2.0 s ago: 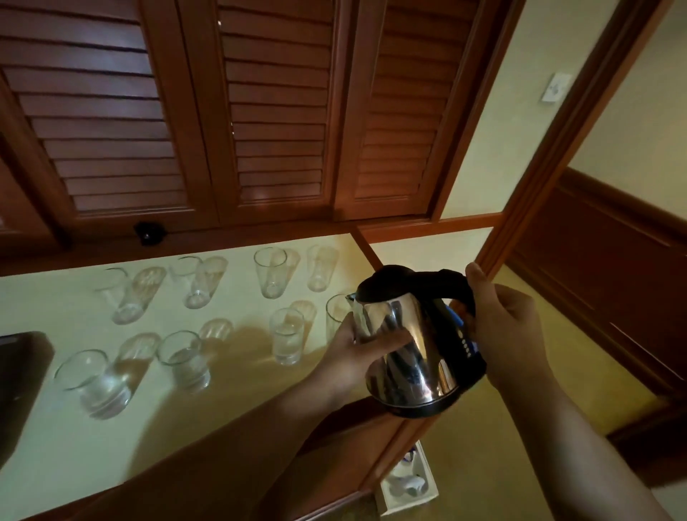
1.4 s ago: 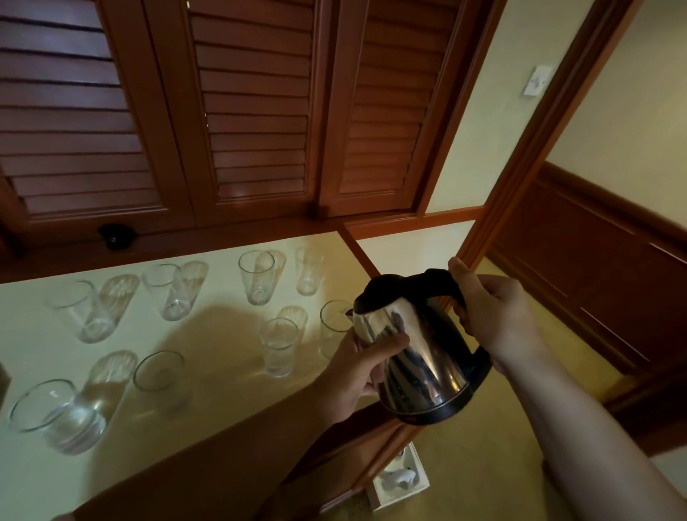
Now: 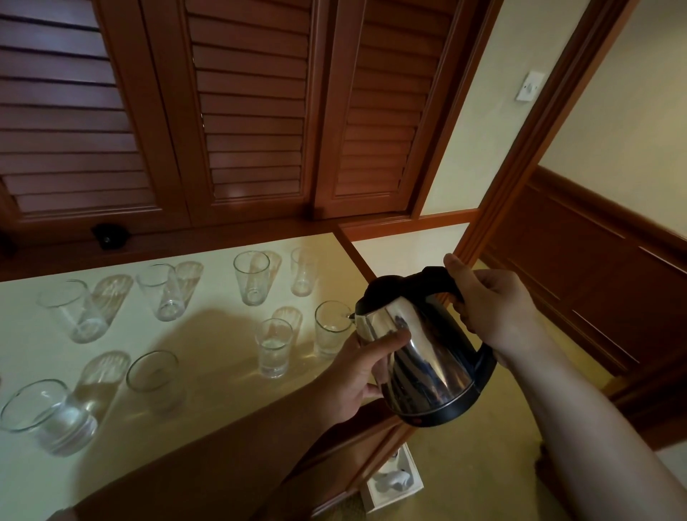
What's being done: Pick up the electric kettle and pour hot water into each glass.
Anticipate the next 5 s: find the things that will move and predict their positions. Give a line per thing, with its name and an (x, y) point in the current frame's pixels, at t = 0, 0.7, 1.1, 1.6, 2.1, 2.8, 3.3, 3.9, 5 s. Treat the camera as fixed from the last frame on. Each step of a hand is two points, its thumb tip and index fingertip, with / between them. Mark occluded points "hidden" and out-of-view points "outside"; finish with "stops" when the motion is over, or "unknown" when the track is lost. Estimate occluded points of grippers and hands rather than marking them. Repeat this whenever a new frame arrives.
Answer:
steel electric kettle with black handle: (419, 348) (417, 344) (414, 346) (418, 293) (402, 244) (384, 236) (382, 231) (382, 229) (387, 229)
left hand: (414, 338)/(402, 351) (412, 335)/(395, 362) (420, 343)/(407, 332) (433, 296)/(409, 271) (420, 239)/(379, 234) (386, 226)/(354, 237) (382, 218)/(355, 237) (382, 216)/(364, 232) (388, 212)/(365, 233)
right hand: (447, 252)/(453, 308) (443, 251)/(451, 304) (474, 265)/(465, 313) (496, 228)/(479, 249) (436, 188)/(433, 205) (390, 164)/(384, 192) (376, 158)/(381, 194) (370, 158)/(377, 194) (374, 159)/(392, 193)

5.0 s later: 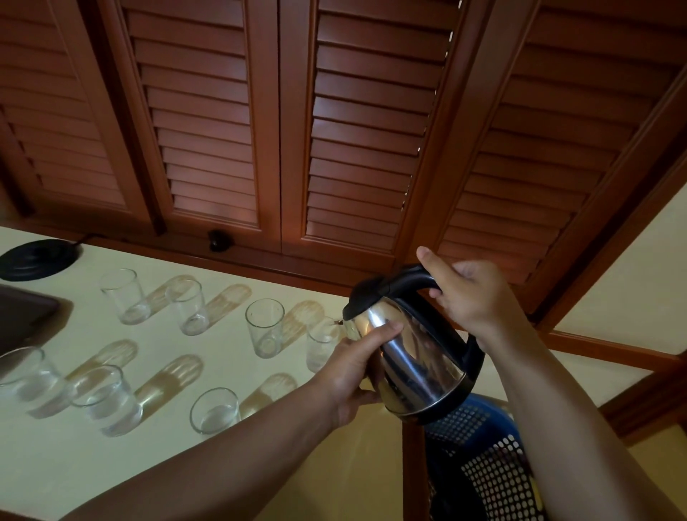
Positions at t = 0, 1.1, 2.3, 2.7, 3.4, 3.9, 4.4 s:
steel electric kettle with black handle: (409, 347) (317, 316) (311, 318) (312, 318) (315, 323) (310, 329) (257, 300)
left hand: (410, 326)/(396, 335) (313, 296)/(314, 309) (303, 302)/(320, 319) (305, 305)/(320, 319) (301, 305)/(319, 322) (291, 308)/(312, 326) (243, 317)/(254, 313)
right hand: (420, 247)/(431, 300) (346, 221)/(351, 270) (325, 212)/(344, 268) (324, 210)/(344, 266) (321, 213)/(358, 276) (346, 232)/(354, 283) (322, 219)/(309, 262)

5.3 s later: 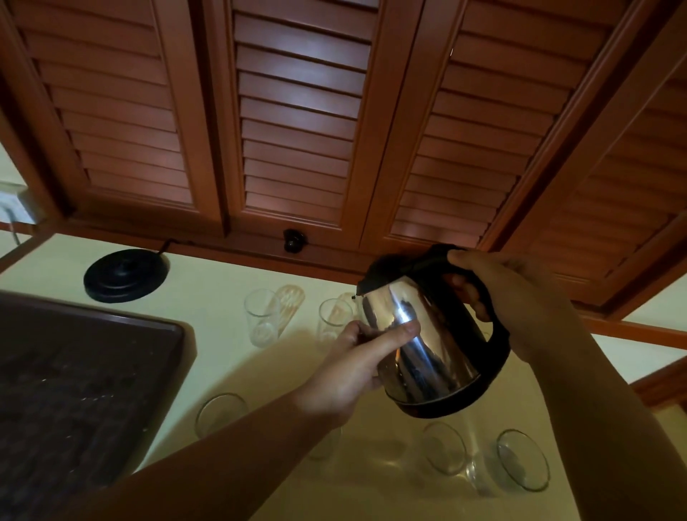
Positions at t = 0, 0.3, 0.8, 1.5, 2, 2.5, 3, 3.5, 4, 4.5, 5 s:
steel electric kettle with black handle: (423, 334) (421, 333) (417, 333) (417, 336) (420, 338) (422, 340) (417, 331) (356, 315) (330, 310) stops
left hand: (419, 333)/(395, 338) (414, 328)/(393, 329) (411, 320)/(393, 325) (411, 319)/(404, 330) (416, 325)/(410, 328) (418, 326)/(403, 326) (417, 327)/(387, 328) (355, 337)/(323, 332) (329, 324)/(316, 320) (326, 319)/(314, 324) (330, 318)/(317, 323)
right hand: (450, 252)/(453, 280) (438, 246)/(437, 273) (427, 242)/(426, 269) (427, 246)/(429, 273) (425, 251)/(432, 274) (428, 251)/(431, 274) (451, 248)/(447, 276) (395, 236)/(389, 266) (339, 218)/(353, 252) (327, 214)/(344, 248) (324, 212)/(342, 245)

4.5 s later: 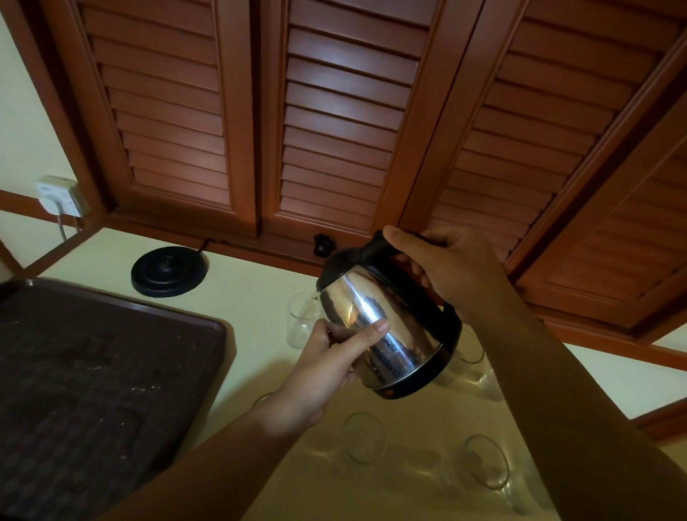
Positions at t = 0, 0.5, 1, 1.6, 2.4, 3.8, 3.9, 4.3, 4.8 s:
steel electric kettle with black handle: (382, 319) (386, 320) (389, 318) (390, 318) (388, 316) (210, 249) (161, 233) (103, 208) (143, 222)
left hand: (382, 327)/(360, 331) (387, 327)/(364, 330) (389, 324)/(366, 328) (393, 325)/(370, 326) (396, 324)/(372, 322) (182, 256)/(208, 216) (136, 240)/(175, 204) (90, 225)/(116, 179) (136, 232)/(141, 208)
right hand: (389, 226)/(400, 259) (388, 224)/(399, 257) (388, 221)/(401, 255) (388, 223)/(402, 257) (385, 223)/(401, 257) (314, 199)/(285, 239) (268, 188)/(243, 229) (206, 176)/(178, 205) (235, 199)/(211, 206)

